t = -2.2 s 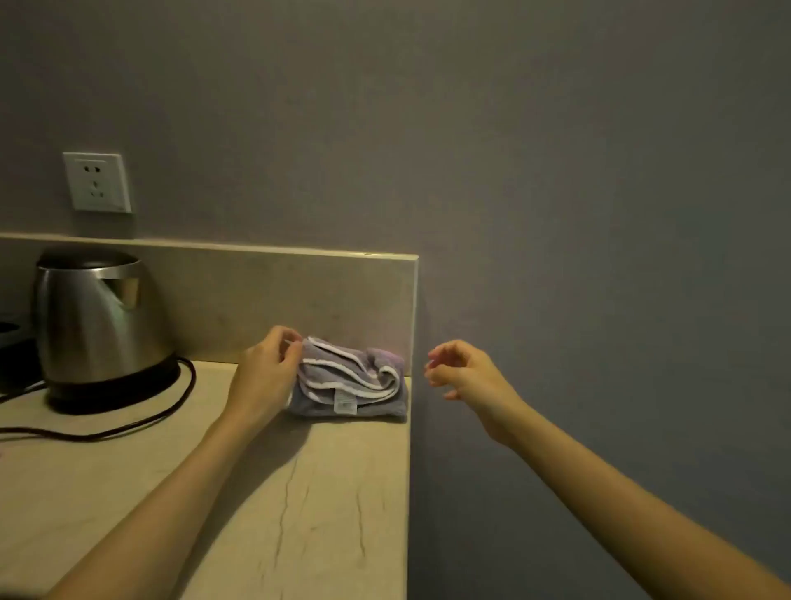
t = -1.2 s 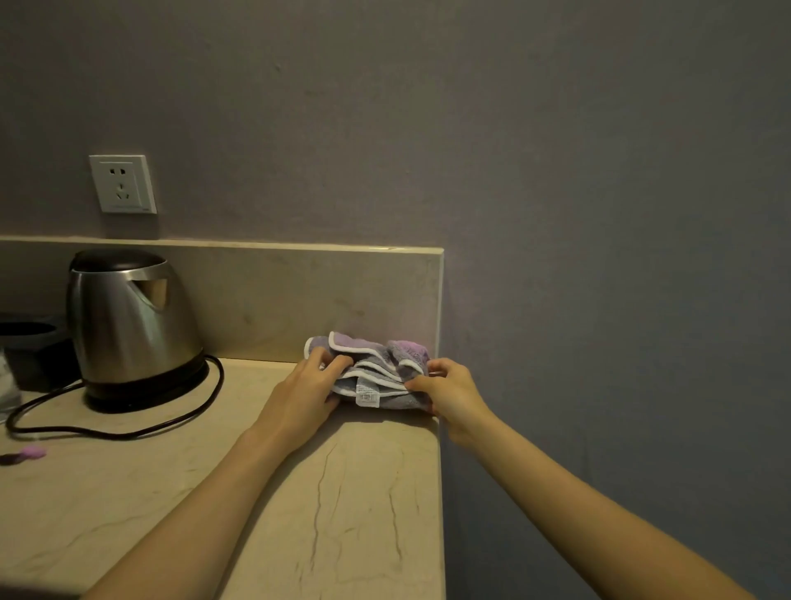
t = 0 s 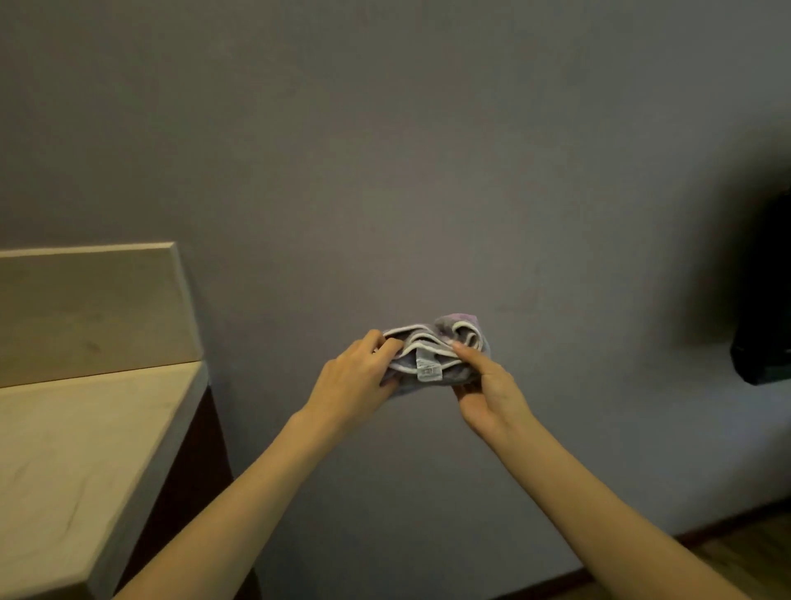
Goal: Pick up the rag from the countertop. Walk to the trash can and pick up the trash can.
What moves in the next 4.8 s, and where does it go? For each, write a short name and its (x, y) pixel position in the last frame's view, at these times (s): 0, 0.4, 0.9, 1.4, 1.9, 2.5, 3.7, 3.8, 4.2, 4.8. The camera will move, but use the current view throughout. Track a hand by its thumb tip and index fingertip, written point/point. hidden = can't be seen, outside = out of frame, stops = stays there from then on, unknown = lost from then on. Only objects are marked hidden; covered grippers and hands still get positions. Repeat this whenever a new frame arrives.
purple-gray rag with white trim: (433, 353) (537, 409) (561, 507) outside outside outside outside outside outside outside
left hand: (397, 374)/(398, 344) (507, 439)/(499, 406) (508, 524)/(506, 508) (444, 597)/outside outside outside outside outside outside outside
right hand: (446, 349)/(444, 342) (532, 412)/(535, 399) (558, 503)/(566, 499) outside/(546, 589) outside outside outside outside outside outside

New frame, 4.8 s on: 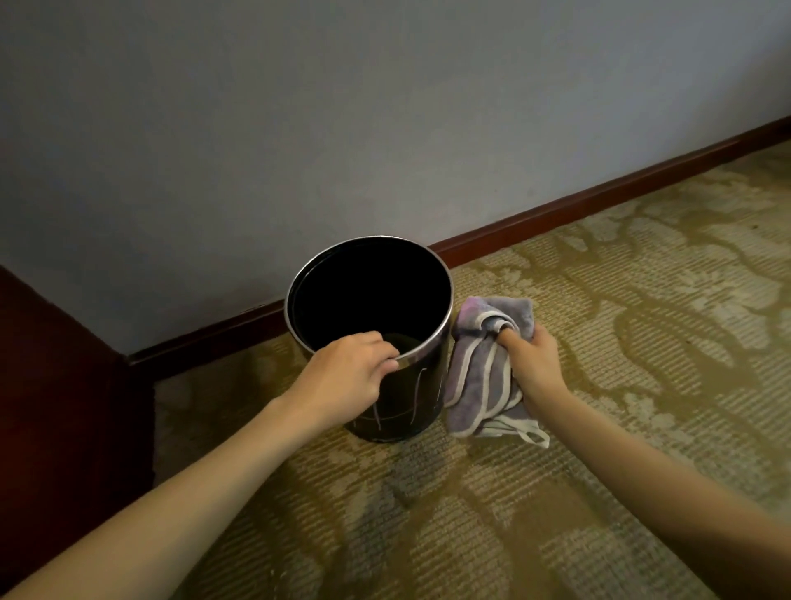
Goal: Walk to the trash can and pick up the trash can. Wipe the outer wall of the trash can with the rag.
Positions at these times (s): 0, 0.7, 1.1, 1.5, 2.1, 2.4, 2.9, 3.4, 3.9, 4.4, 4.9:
purple-gray rag with white trim: (488, 367) (542, 360) (566, 352) (521, 375) (484, 387) (521, 409) (496, 323) (522, 401) (546, 317) (549, 388) (542, 294)
black trash can with chrome rim: (374, 339) (401, 346) (428, 379) (405, 369) (395, 371) (392, 371) (431, 381) (400, 374) (452, 393) (412, 369) (454, 385)
left hand: (396, 357)/(403, 350) (406, 266)/(409, 275) (384, 268)/(402, 278) (345, 255)/(357, 267) (330, 261)/(339, 276) (325, 265)/(330, 274) (378, 261)/(384, 271) (342, 261)/(344, 279) (431, 272)/(431, 282) (369, 260)/(371, 263) (442, 261)/(433, 265)
right hand: (501, 334)/(500, 329) (557, 318)/(553, 309) (567, 303)/(560, 295) (504, 336)/(508, 328) (460, 373)/(468, 342) (510, 395)/(486, 379) (484, 320)/(446, 292) (500, 407)/(460, 386) (516, 311)/(487, 288) (510, 400)/(483, 387) (504, 305)/(472, 281)

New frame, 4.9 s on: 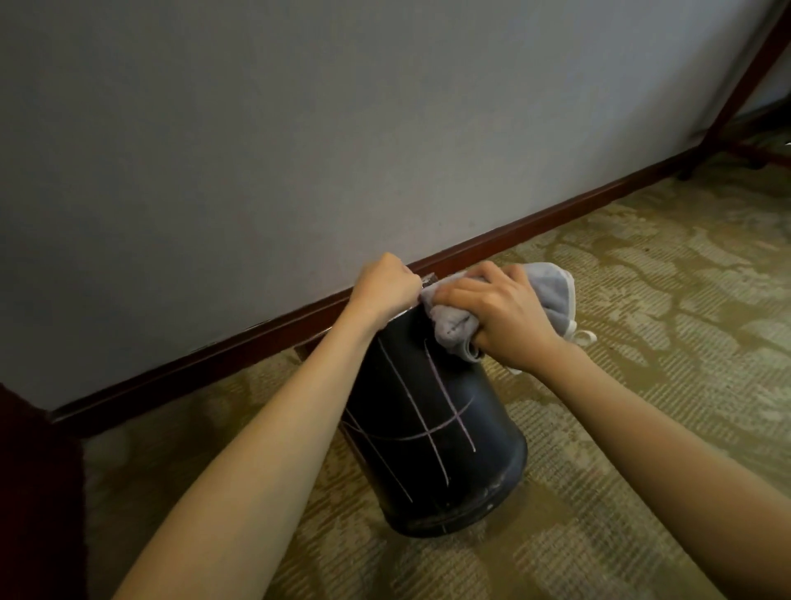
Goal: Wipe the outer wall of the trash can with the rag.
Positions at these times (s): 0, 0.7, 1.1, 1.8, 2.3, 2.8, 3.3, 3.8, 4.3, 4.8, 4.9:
purple-gray rag with white trim: (497, 312) (524, 407) (511, 400) (527, 349) (524, 391) (492, 335) (526, 397) (504, 310) (536, 401) (515, 328) (521, 325)
black trash can with chrome rim: (420, 406) (375, 391) (366, 382) (430, 392) (403, 375) (425, 384) (406, 374) (441, 386) (407, 370) (453, 384) (458, 383)
left hand: (406, 288)/(401, 291) (344, 272)/(350, 292) (281, 312)/(300, 325) (375, 290)/(391, 307) (344, 283)/(355, 296) (371, 286)/(380, 303) (350, 285)/(354, 301) (411, 292)/(407, 314) (353, 279)/(353, 298) (425, 286)/(413, 307) (438, 285)/(426, 309)
right hand: (465, 324)/(436, 304) (491, 428)/(465, 410) (474, 405)/(450, 398) (494, 348)/(472, 328) (495, 383)/(467, 379) (467, 326)/(436, 308) (500, 400)/(474, 393) (476, 304)/(449, 287) (502, 410)/(480, 401) (484, 332)/(458, 311) (483, 329)/(463, 314)

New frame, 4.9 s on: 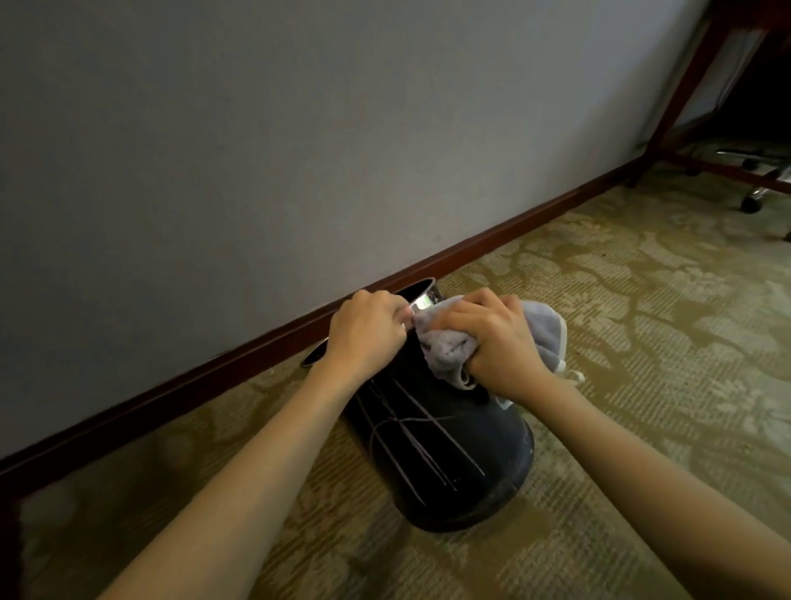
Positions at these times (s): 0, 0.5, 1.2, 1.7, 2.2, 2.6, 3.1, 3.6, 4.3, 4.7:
purple-gray rag with white trim: (487, 344) (534, 428) (510, 408) (543, 417) (569, 451) (533, 468) (456, 353) (498, 439) (484, 442) (437, 341)
black trash can with chrome rim: (428, 408) (402, 398) (400, 394) (408, 381) (429, 389) (392, 415) (389, 411) (374, 407) (351, 404) (380, 409)
left hand: (402, 307)/(391, 333) (357, 299)/(348, 321) (365, 294)/(362, 312) (316, 335)/(339, 339) (353, 337)/(366, 350) (338, 316)/(348, 332) (339, 309)/(352, 321) (324, 306)/(337, 318) (285, 311)/(301, 319) (318, 307)/(332, 321)
right hand: (451, 350)/(430, 336) (493, 448)/(475, 435) (471, 427)/(456, 413) (509, 429)/(496, 426) (548, 457)/(520, 435) (495, 468)/(476, 449) (441, 338)/(417, 326) (471, 436)/(445, 426) (462, 462)/(431, 441) (420, 334)/(387, 322)

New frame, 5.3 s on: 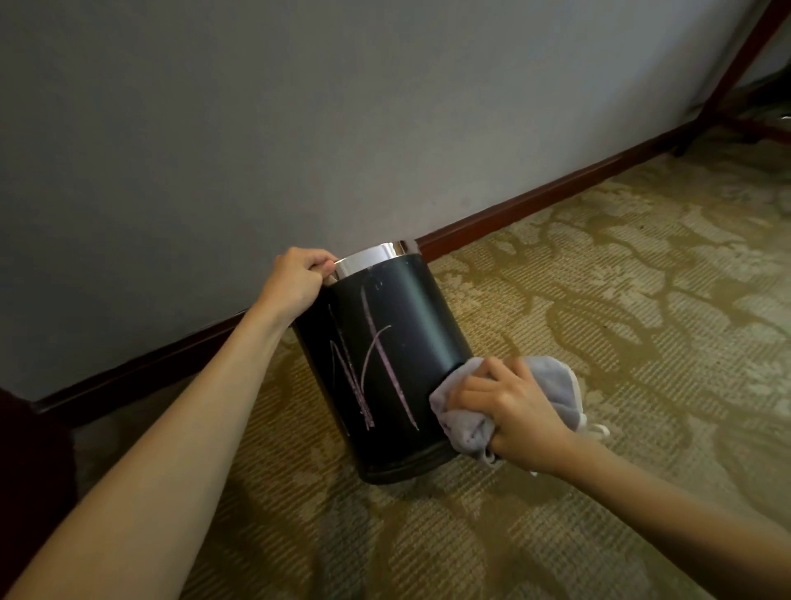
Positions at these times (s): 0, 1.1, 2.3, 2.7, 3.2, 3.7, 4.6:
purple-gray rag with white trim: (502, 406) (510, 380) (514, 318) (517, 398) (517, 348) (509, 390) (497, 357)
black trash can with chrome rim: (384, 360) (409, 365) (443, 369) (414, 357) (438, 368) (406, 354) (414, 357)
left hand: (329, 260)/(347, 270) (374, 261)/(386, 276) (404, 265)/(414, 282) (379, 256)/(382, 274) (403, 262)/(397, 276) (370, 259)/(366, 264) (382, 259)/(370, 267)
right hand: (469, 438)/(451, 424) (485, 397)/(460, 382) (491, 315)/(457, 290) (478, 418)/(467, 415) (489, 366)/(461, 346) (466, 411)/(456, 402) (458, 371)/(443, 361)

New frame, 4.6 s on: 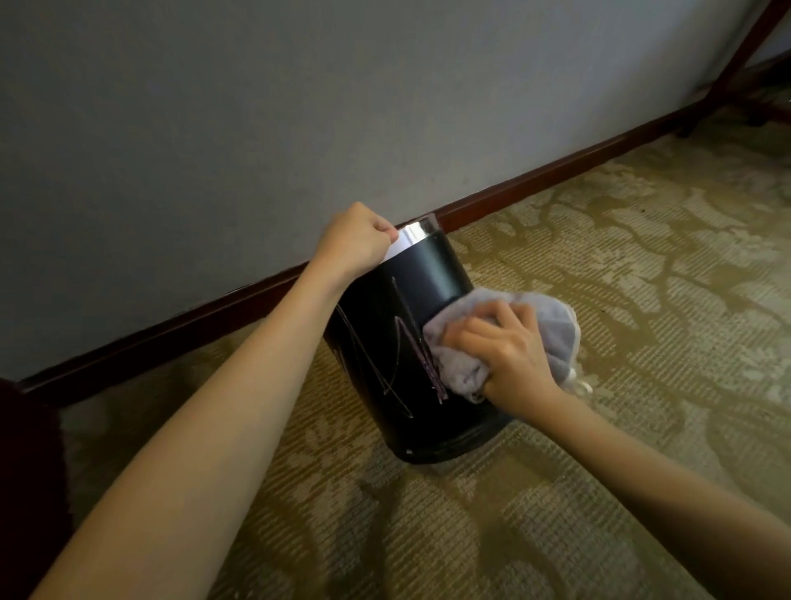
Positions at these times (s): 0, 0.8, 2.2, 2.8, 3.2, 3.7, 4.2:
purple-gray rag with white trim: (499, 341) (565, 400) (528, 306) (538, 325) (540, 363) (516, 307) (574, 379)
black trash can with chrome rim: (413, 340) (434, 335) (455, 334) (450, 329) (427, 322) (439, 320) (450, 318)
left hand: (381, 237)/(368, 245) (356, 263)/(379, 272) (378, 265)/(388, 274) (386, 266)/(390, 275) (354, 265)/(363, 270) (384, 263)/(385, 271) (407, 253)/(411, 261)
right hand: (459, 355)/(443, 345) (526, 408)/(508, 397) (505, 309)/(480, 287) (503, 334)/(484, 314) (496, 382)/(485, 373) (475, 322)/(459, 299) (527, 400)/(511, 370)

